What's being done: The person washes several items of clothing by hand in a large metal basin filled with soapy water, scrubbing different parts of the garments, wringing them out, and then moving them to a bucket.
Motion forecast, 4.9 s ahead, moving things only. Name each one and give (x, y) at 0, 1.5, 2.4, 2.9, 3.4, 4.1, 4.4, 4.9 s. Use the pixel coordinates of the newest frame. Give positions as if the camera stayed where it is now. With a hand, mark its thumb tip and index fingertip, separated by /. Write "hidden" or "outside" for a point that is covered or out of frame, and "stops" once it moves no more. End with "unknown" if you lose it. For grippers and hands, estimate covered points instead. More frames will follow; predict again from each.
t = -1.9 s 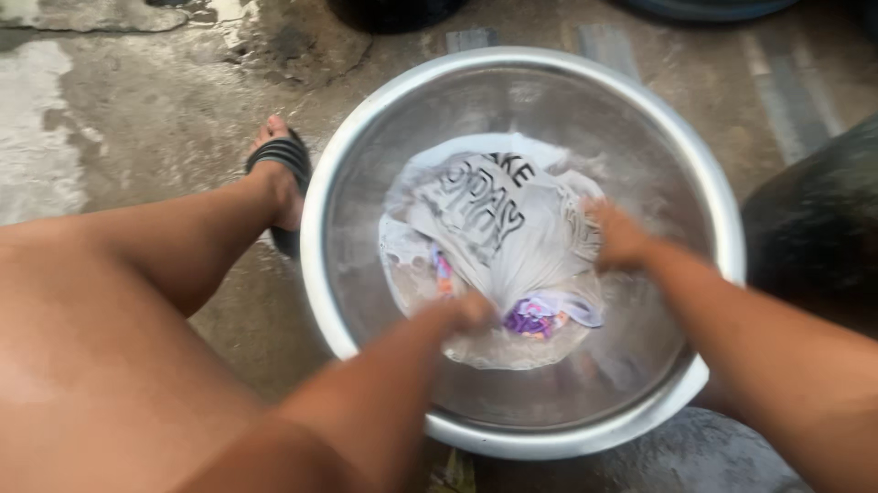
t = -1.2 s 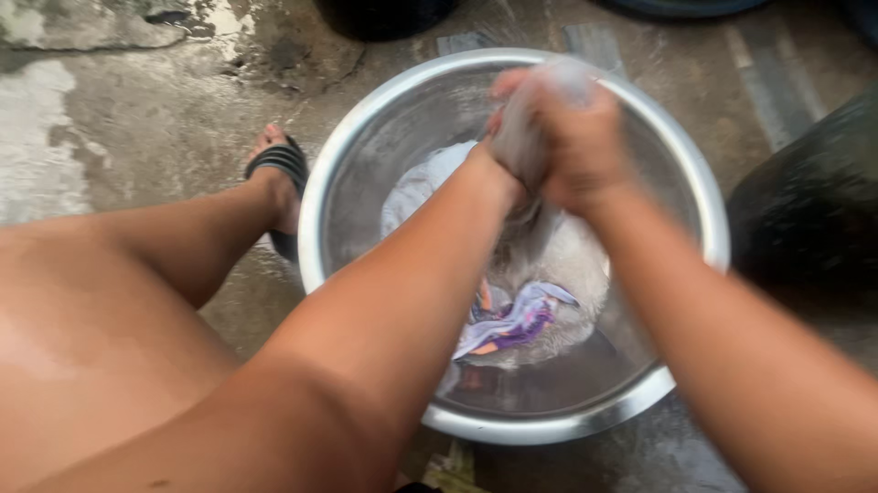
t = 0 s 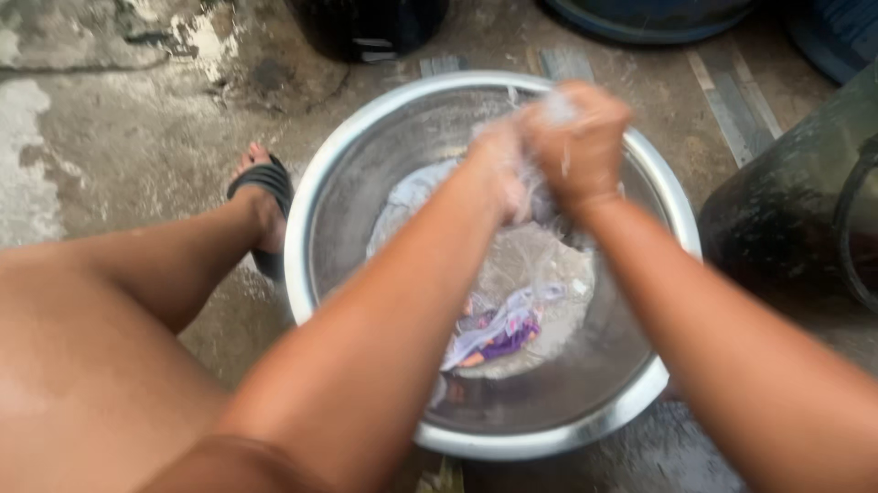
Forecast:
white shirt with black lettering: (538, 171) (470, 226) (449, 232) (475, 231) (508, 256) (426, 274) (403, 274) (364, 215)
left hand: (535, 97)/(571, 122) (520, 307)/(523, 293) (431, 329)/(433, 303) (495, 324)/(496, 286) (422, 367)/(426, 299) (329, 214)/(327, 205) (298, 195)/(337, 179) (251, 79)/(390, 119)
right hand: (532, 98)/(541, 104) (533, 263)/(512, 230) (523, 331)/(498, 275) (525, 299)/(523, 296) (550, 351)/(562, 313) (421, 412)/(410, 397) (404, 432)/(398, 423) (420, 246)/(396, 261)

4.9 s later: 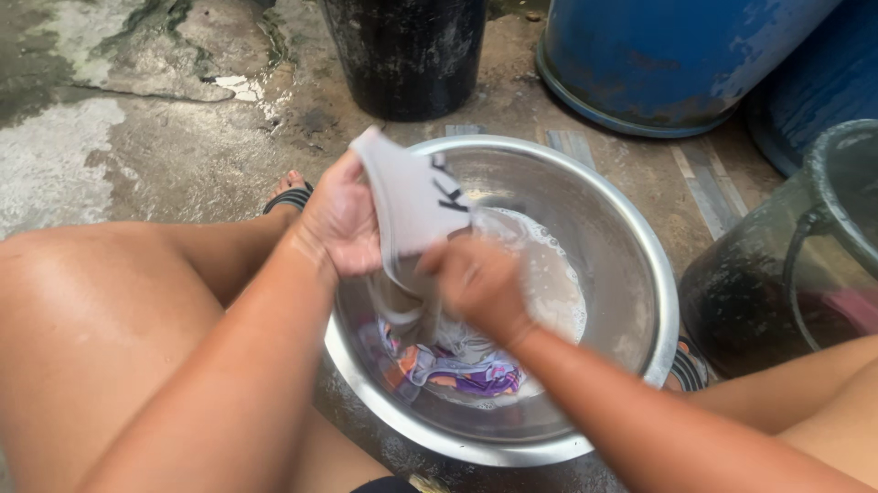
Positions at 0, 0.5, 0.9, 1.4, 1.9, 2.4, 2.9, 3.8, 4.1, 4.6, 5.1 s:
white shirt with black lettering: (412, 219) (352, 201) (400, 199) (376, 209) (372, 167) (389, 206) (386, 183) (460, 167) (474, 202) (461, 169) (490, 227)
white and pink scrub brush: hidden hidden (503, 242) (458, 267) (436, 124) (428, 72) (416, 108) (530, 301) stops
left hand: (361, 115)/(444, 156) (295, 63)/(350, 92) (359, 122)/(387, 115) (320, 115)/(370, 130) (334, 71)/(398, 76) (360, 91)/(429, 104) (347, 56)/(422, 68) (384, 88)/(436, 100) (461, 130)/(493, 153) (348, 55)/(424, 66) (455, 104)/(492, 124)
right hand: (447, 251)/(427, 260) (475, 254)/(469, 251) (516, 249)/(521, 228) (451, 267)/(456, 259) (440, 124)/(444, 131) (454, 79)/(454, 94) (427, 109)/(435, 116) (466, 111)/(457, 92) (490, 139)/(494, 140) (468, 228)/(474, 225) (521, 151)/(531, 169)

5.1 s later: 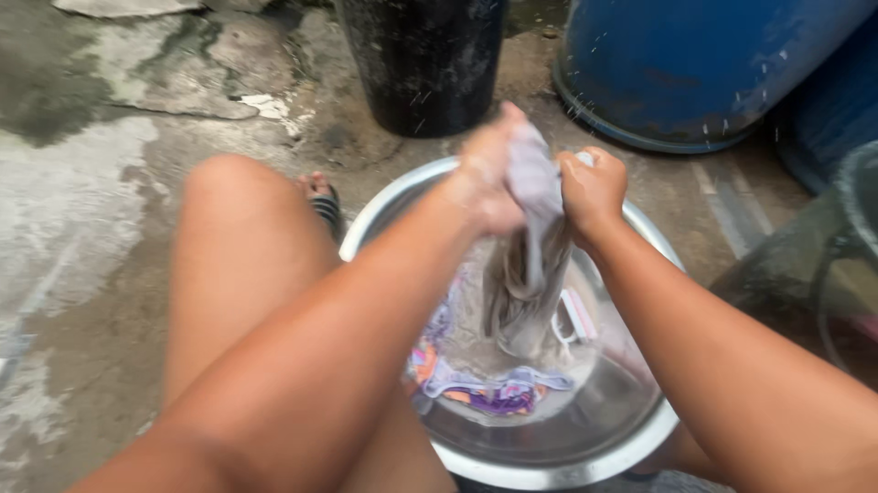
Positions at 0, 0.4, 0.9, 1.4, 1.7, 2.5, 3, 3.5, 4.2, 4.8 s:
white shirt with black lettering: (532, 233) (520, 177) (491, 264) (515, 308) (514, 224) (517, 193) (518, 214) (468, 288) (482, 239) (498, 197)
purple and orange patterned garment: (473, 383) (473, 383) (473, 383) (501, 349) (484, 212) (490, 289) stops
left hand: (496, 111)/(533, 130) (451, 224)/(418, 186) (460, 302)/(464, 284) (502, 388)/(510, 374) (452, 197)/(481, 207) (518, 129)/(531, 135) (518, 150)/(542, 163) (473, 352)/(470, 363) (483, 198)/(500, 211) (478, 116)/(516, 134)
right hand: (563, 156)/(573, 173) (678, 3)/(709, 40) (561, 270)/(538, 239) (532, 379)/(509, 355) (549, 207)/(540, 191) (535, 204)/(533, 185) (532, 156)/(541, 164) (496, 340)/(485, 312) (460, 192)/(471, 197) (523, 217)/(499, 225)

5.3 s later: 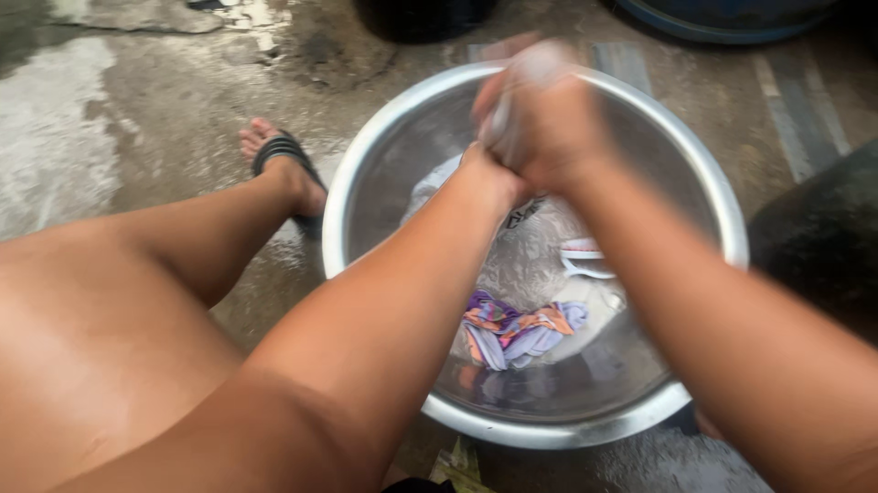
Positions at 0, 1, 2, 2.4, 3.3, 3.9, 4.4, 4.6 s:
white shirt with black lettering: (510, 130) (479, 103) (512, 152) (506, 157) (489, 139) (531, 150) (521, 123) (541, 112)
right hand: (500, 104)/(505, 103) (625, 87)/(608, 103) (500, 114)/(511, 121) (577, 112)/(583, 134) (485, 129)/(499, 122) (562, 178)/(543, 145) (524, 93)/(544, 114) (614, 42)/(610, 41)

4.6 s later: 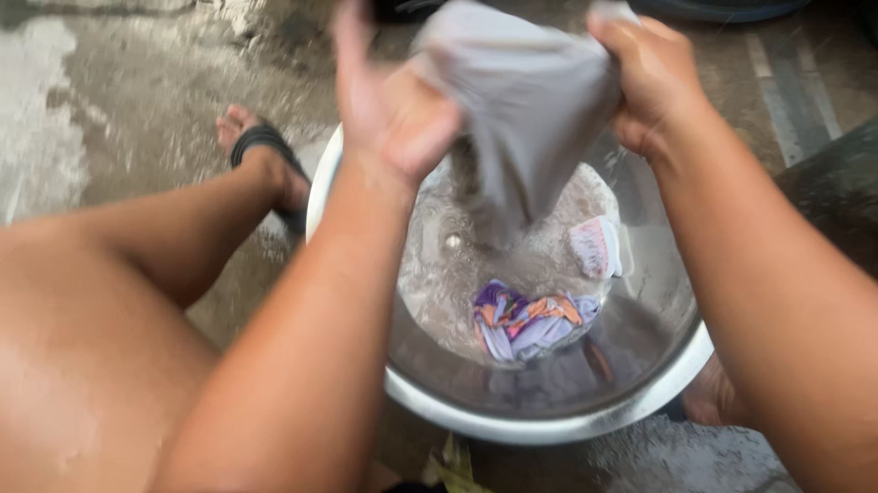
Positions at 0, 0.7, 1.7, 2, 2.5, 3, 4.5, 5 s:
white shirt with black lettering: (528, 110) (478, 183) (526, 131) (494, 160) (504, 244) (493, 161) (480, 163) (483, 162)
left hand: (368, 49)/(465, 61) (343, 140)/(396, 135) (525, 71)/(564, 75) (425, 68)/(480, 107) (482, 249)/(489, 258) (497, 126)/(514, 141) (408, 61)/(435, 88) (343, 116)/(411, 132)
right hand: (604, 36)/(600, 35) (588, 120)/(567, 143) (487, 103)/(499, 97) (576, 122)/(572, 141) (550, 313)/(526, 276) (495, 118)/(500, 121) (566, 64)/(513, 65) (585, 92)/(571, 88)

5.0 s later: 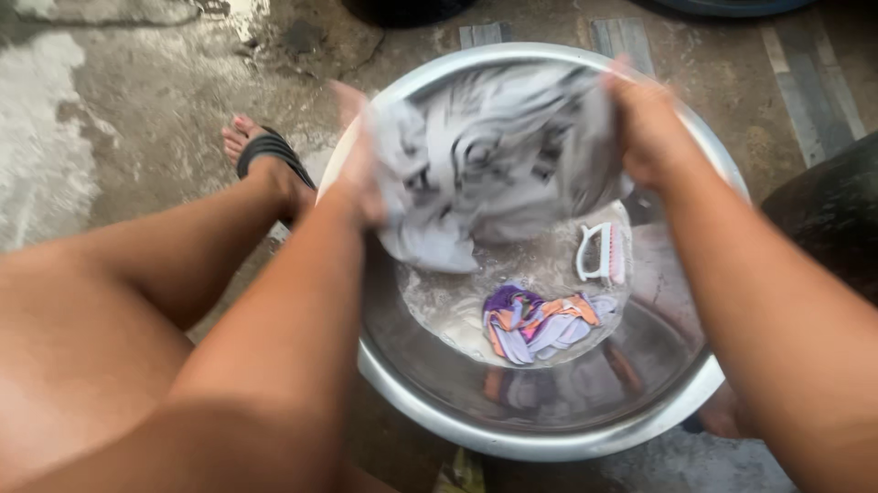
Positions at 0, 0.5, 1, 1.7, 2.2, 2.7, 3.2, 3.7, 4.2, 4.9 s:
white shirt with black lettering: (494, 164) (503, 246) (558, 131) (568, 134) (557, 147) (523, 215) (555, 140) (670, 120) (710, 132) (748, 148)
left hand: (351, 111)/(420, 130) (484, 176)/(489, 182) (572, 76)/(595, 96) (570, 49)/(596, 90) (564, 89)/(577, 104) (491, 225)/(477, 236) (520, 218)/(485, 185) (669, 71)/(661, 72) (770, 44)/(719, 14) outside/(843, 141)
right hand: (603, 95)/(588, 89) (538, 282)/(545, 238) (540, 65)/(556, 82) (589, 149)/(576, 121) (557, 72)/(573, 81) (565, 287)/(552, 254) (653, 102)/(612, 88) (673, 144)/(671, 109) (774, 65)/(663, 97) (745, 192)/(747, 204)

